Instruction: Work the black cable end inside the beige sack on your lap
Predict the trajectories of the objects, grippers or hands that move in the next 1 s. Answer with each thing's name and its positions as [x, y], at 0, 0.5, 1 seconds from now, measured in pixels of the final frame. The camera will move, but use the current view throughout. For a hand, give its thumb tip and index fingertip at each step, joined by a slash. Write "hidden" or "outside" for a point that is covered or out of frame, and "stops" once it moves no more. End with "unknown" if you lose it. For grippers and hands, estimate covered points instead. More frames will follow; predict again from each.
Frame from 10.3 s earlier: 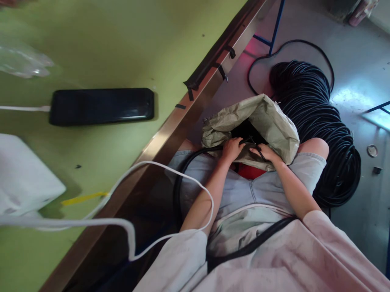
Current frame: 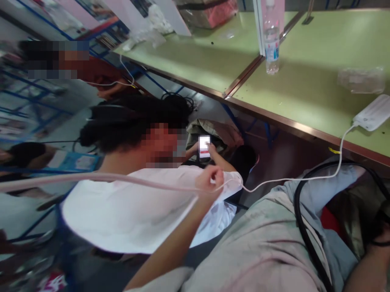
black-handled scissors: hidden [388, 235] [379, 237]
left hand: [221, 171]/[224, 174] [287, 206]/[283, 202] [311, 222]/[304, 220]

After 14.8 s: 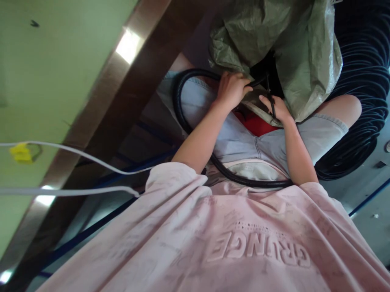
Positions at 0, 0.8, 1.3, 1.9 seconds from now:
left hand: [257, 86]/[250, 84] [253, 90]/[262, 76] [254, 98]/[264, 79] [249, 107]/[268, 83]

